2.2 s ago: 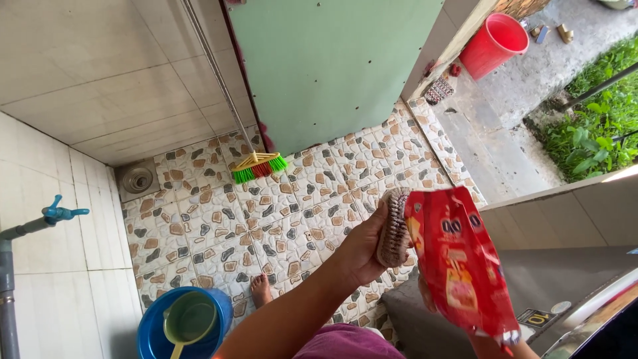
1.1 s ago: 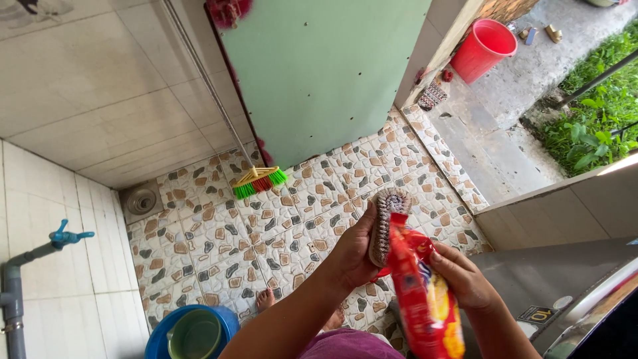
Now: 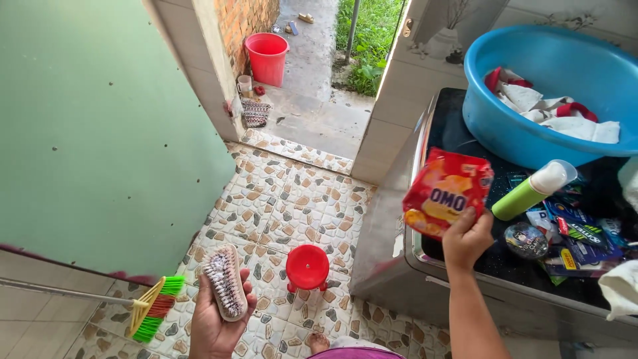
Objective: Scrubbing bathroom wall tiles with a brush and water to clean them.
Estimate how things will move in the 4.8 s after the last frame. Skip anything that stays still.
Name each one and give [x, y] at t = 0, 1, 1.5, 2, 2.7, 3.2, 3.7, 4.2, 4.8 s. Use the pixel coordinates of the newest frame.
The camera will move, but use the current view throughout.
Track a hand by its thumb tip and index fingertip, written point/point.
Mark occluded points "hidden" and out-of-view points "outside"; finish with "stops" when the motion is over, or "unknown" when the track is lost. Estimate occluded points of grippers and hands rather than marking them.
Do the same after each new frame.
pink scrub brush: [226, 283] [214, 311] [211, 358] outside outside outside hidden hidden hidden
red OMO detergent bag: [448, 194] [505, 132] hidden hidden hidden hidden hidden hidden hidden
left hand: [199, 275]/[229, 262] [182, 311]/[212, 290] outside/[208, 333] outside outside unknown
right hand: [466, 207]/[466, 207] [507, 156]/[539, 160] [362, 202]/[369, 185] unknown

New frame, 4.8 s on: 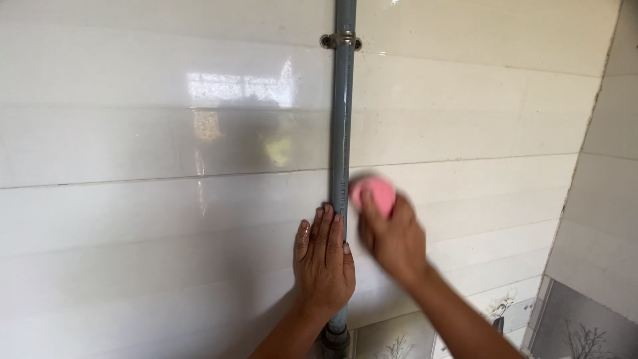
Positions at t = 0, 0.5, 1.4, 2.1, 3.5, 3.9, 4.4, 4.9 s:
pink scrub brush: [376, 200] [376, 244] [418, 222] [436, 264] [466, 274] [467, 247] [488, 177] [450, 228]
left hand: [343, 246]/[336, 216] [351, 258]/[345, 225] [354, 271]/[346, 234] [372, 307]/[376, 276] [397, 331]/[403, 309] [388, 278]/[400, 243] [443, 276]/[422, 239] [469, 251]/[427, 228]
right hand: [362, 214]/[365, 184] [370, 240]/[371, 215] [403, 232]/[419, 211] [413, 275]/[425, 261] [441, 283]/[456, 273] [453, 257]/[468, 248] [467, 194]/[484, 176] [451, 245]/[499, 213]

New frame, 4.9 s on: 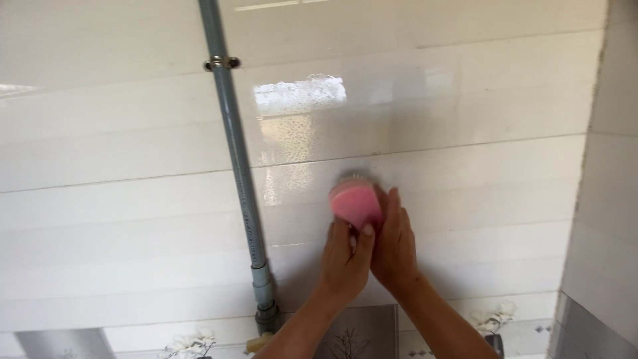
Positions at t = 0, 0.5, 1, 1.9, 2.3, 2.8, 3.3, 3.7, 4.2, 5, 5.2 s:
pink scrub brush: [356, 205] [284, 146] [241, 72] [245, 42] [129, 54] [169, 199] [120, 102] [74, 77] outside [175, 250] [187, 321]
left hand: [370, 227]/[344, 206] [301, 163]/[258, 135] [268, 92]/[224, 58] [271, 78]/[234, 37] [167, 73]/[116, 34] [187, 204]/[159, 174] [122, 107]/[83, 68] [88, 99]/[39, 53] [139, 27]/outside [190, 273]/[171, 248] [199, 332]/[189, 308]
right hand: [362, 222]/[394, 190] [349, 222]/[350, 188] [351, 226]/[350, 199] [353, 228]/[354, 201] [350, 228]/[353, 199] [282, 229]/[277, 198] [211, 212]/[207, 174] [207, 215]/[204, 173] [213, 215]/[207, 178] [243, 299]/[232, 282] [253, 314]/[247, 301]

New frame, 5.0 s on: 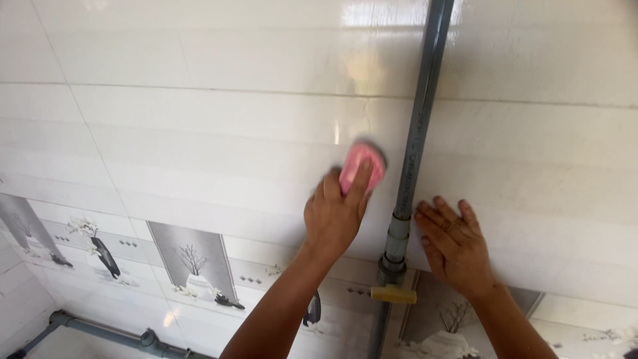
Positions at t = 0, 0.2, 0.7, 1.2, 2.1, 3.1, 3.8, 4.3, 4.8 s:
pink scrub brush: [361, 170] [351, 241] [403, 229] [413, 239] [455, 210] outside [557, 3] outside outside
left hand: [366, 196]/[365, 165] [358, 254]/[359, 230] [407, 256]/[401, 221] [414, 261]/[421, 228] [446, 218]/[467, 193] [491, 13]/outside [547, 44]/outside outside outside
right hand: [427, 233]/[418, 214] [431, 251]/[427, 237] [443, 248]/[441, 228] [444, 254]/[436, 236] [473, 250]/[462, 237] [484, 232]/[476, 230] [596, 168]/[601, 148] [618, 161]/outside [621, 160]/outside

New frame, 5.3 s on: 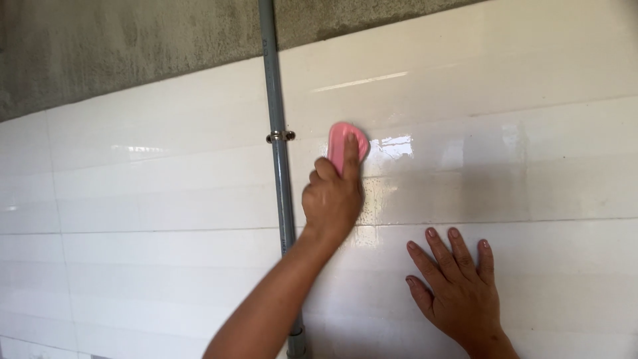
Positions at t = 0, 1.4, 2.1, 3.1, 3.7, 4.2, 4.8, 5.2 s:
pink scrub brush: [346, 149] [443, 109] [379, 165] [356, 305] [405, 250] [469, 130] [423, 184] [491, 118]
left hand: [347, 160]/[340, 124] [429, 139]/[444, 99] [382, 195]/[385, 163] [367, 343]/[356, 300] [369, 323]/[352, 276] [391, 314]/[382, 275] [410, 304]/[396, 261] [413, 304]/[402, 261]
right hand: [411, 277]/[412, 247] [411, 281]/[420, 246] [435, 291]/[441, 261] [414, 336]/[405, 312] [388, 265]/[423, 240] [449, 156]/[467, 111] [423, 195]/[425, 165] [485, 139]/[505, 92]

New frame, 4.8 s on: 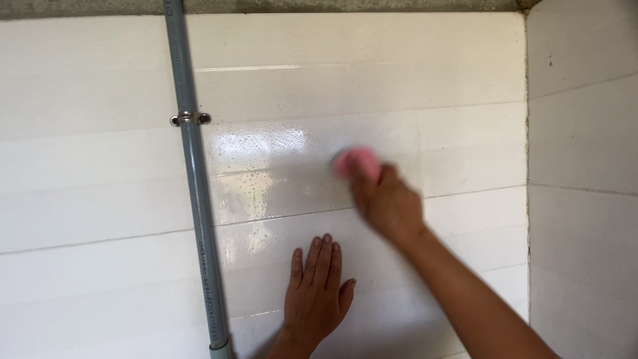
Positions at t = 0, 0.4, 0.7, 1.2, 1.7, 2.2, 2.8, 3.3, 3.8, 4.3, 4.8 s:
pink scrub brush: [360, 169] [407, 110] [413, 127] [447, 145] [472, 185] [481, 207] [476, 190] [468, 211] [518, 250] [462, 243] [384, 348]
left hand: [352, 281]/[336, 244] [355, 280]/[341, 244] [371, 273]/[362, 237] [378, 273]/[370, 238] [374, 272]/[369, 241] [364, 274]/[358, 244] [355, 276]/[344, 247] [343, 266]/[343, 245] [368, 286]/[364, 250] [366, 285]/[369, 258] [267, 321]/[280, 292]
right hand: [359, 179]/[361, 151] [402, 127]/[417, 88] [415, 136]/[430, 101] [430, 168]/[440, 135] [456, 208]/[471, 176] [463, 227]/[475, 197] [443, 207]/[472, 178] [440, 233]/[465, 208] [490, 265]/[520, 246] [436, 263]/[462, 238] outside/[378, 345]

